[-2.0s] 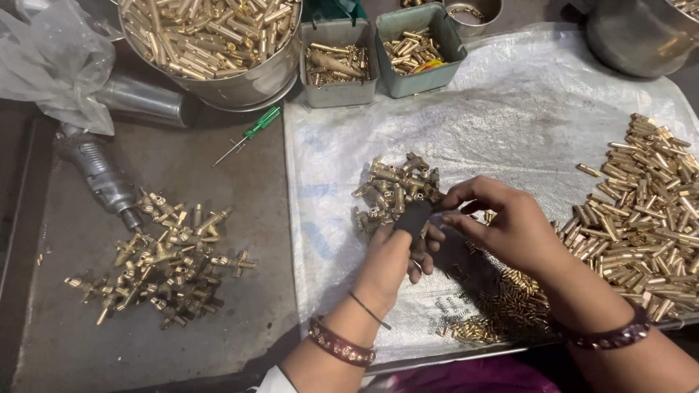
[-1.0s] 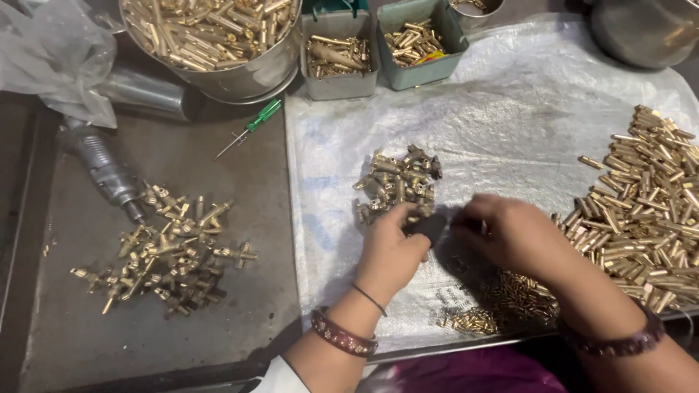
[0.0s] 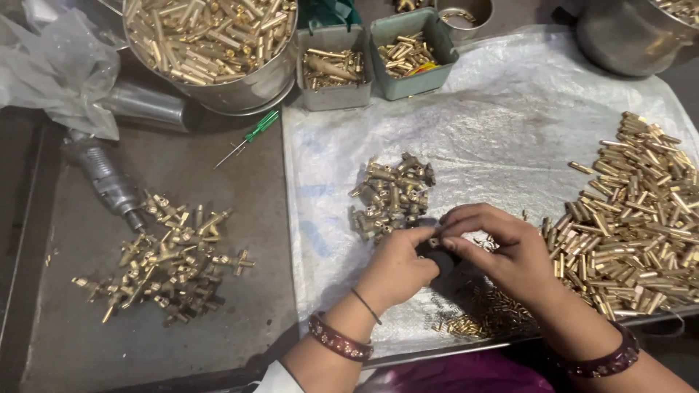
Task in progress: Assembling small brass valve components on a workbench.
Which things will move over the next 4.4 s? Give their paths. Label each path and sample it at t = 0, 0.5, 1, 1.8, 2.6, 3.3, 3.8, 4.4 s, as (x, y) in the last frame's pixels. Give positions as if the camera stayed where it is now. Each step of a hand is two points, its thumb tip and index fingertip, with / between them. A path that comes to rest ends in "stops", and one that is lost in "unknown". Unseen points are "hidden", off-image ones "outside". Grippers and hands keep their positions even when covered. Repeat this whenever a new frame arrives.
brass valve body: (434, 240) (431, 235) (436, 245) (413, 252) (409, 250) (426, 183) hidden hidden
brass spindle rod: (580, 167) (572, 159) (445, 227) hidden hidden hidden hidden hidden
left hand: (436, 265)/(450, 240) (438, 254)/(448, 234) (433, 267)/(445, 247) (420, 227)/(432, 234) (401, 227)/(417, 234) (428, 230)/(434, 248) (432, 237)/(439, 249) (419, 243)/(424, 225)
right hand: (453, 244)/(449, 235) (566, 174)/(575, 165) (455, 228)/(447, 226) (459, 227)/(448, 209) (428, 249)/(428, 233) (433, 196)/(427, 170) (435, 196)/(433, 175) (447, 277)/(441, 255)

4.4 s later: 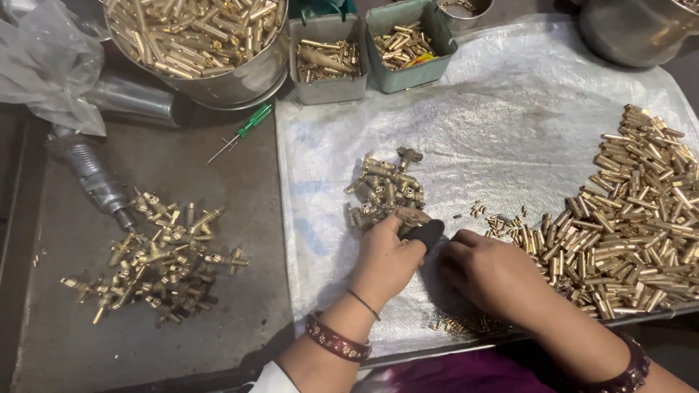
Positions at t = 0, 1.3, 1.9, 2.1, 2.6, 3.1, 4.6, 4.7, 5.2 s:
brass valve body with flange: (411, 219) (435, 246) (436, 236) (433, 234) (434, 239) (433, 238) (428, 236) stops
brass spindle rod: hidden hidden hidden hidden (479, 215) (451, 235) hidden hidden hidden
left hand: (421, 241)/(426, 224) (439, 266)/(448, 245) (442, 257)/(449, 239) (443, 252)/(445, 236) (440, 258)/(446, 238) (433, 260)/(436, 231) (428, 257)/(436, 235) (430, 257)/(436, 234) (432, 251)/(439, 231)
right hand: (449, 277)/(443, 254) (456, 250)/(454, 237) (558, 219)/(569, 196) (568, 221)/(576, 202) (499, 228)/(490, 208) (468, 253)/(453, 232) (455, 252)/(448, 230) (455, 253)/(447, 229) (458, 252)/(443, 225)

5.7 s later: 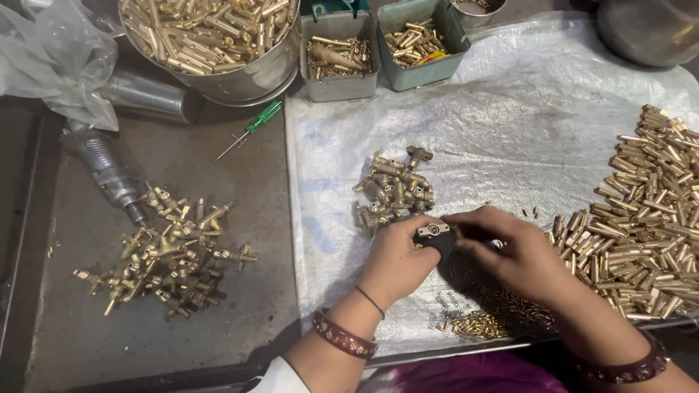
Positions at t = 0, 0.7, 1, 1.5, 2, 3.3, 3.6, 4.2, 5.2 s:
brass valve body with flange: (433, 230) (439, 240) (439, 244) (438, 248) (437, 248) (433, 253) (433, 253) (433, 252) (427, 269)
brass spindle rod: hidden (467, 226) (457, 232) (455, 235) (454, 236) (451, 236) (451, 236) (450, 237) hidden
left hand: (438, 248)/(446, 227) (439, 260)/(448, 233) (440, 264)/(452, 240) (443, 267)/(452, 247) (442, 267)/(453, 244) (443, 268)/(454, 252) (444, 268)/(454, 256) (442, 268)/(449, 259) (449, 246)/(453, 260)
right hand: (465, 246)/(454, 218) (469, 233)/(462, 221) (469, 234)/(464, 221) (463, 237)/(457, 225) (464, 236)/(458, 226) (456, 249)/(451, 233) (456, 249)/(451, 233) (456, 247)/(451, 233) (459, 256)/(456, 239)

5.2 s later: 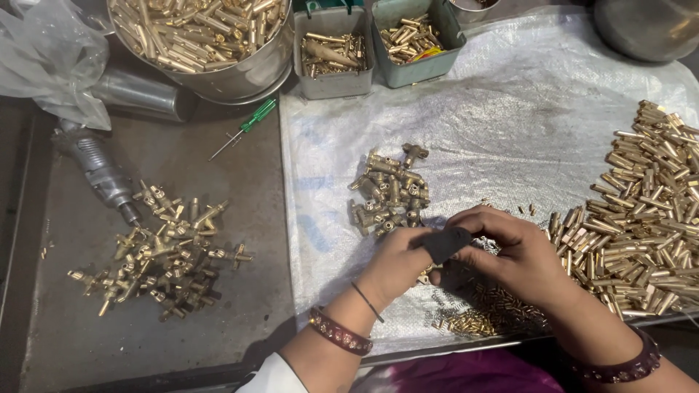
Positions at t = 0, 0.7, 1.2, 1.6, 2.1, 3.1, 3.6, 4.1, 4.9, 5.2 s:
brass valve body with flange: (427, 269) (409, 249) (412, 248) (414, 249) (412, 243) (418, 254) (420, 253) (420, 253) (419, 258) (422, 262)
left hand: (449, 245)/(453, 260) (419, 216)/(432, 222) (420, 211)/(434, 230) (423, 213)/(437, 228) (420, 207)/(434, 225) (420, 216)/(439, 225) (422, 219)/(437, 224) (429, 215)/(440, 227) (424, 232)/(437, 235) (429, 235)/(443, 234)
right hand: (459, 255)/(455, 238) (503, 217)/(500, 206) (479, 253)/(470, 236) (467, 262)/(455, 242) (456, 284)/(444, 264) (442, 249)/(442, 232) (441, 248)/(444, 236) (442, 249)/(446, 238) (443, 253)/(450, 239) (447, 254)/(453, 235)

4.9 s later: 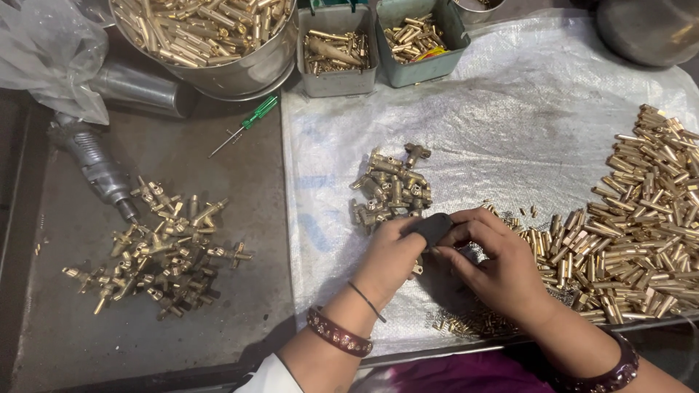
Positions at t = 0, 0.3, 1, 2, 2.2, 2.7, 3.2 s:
brass valve body with flange: (419, 260) (422, 264) (421, 260) (455, 258) (455, 256) (450, 270) (453, 271)
left hand: (425, 234)/(437, 237) (430, 237)/(444, 236) (429, 229)/(447, 234) (455, 273)/(466, 263) (451, 276)/(465, 264) (466, 252)/(468, 273) (463, 253)/(465, 270)
right hand: (443, 255)/(451, 242) (448, 256)/(454, 237) (443, 241)/(434, 201) (438, 248)/(433, 199) (439, 244)/(436, 200) (448, 224)/(450, 199) (455, 221)/(451, 207)

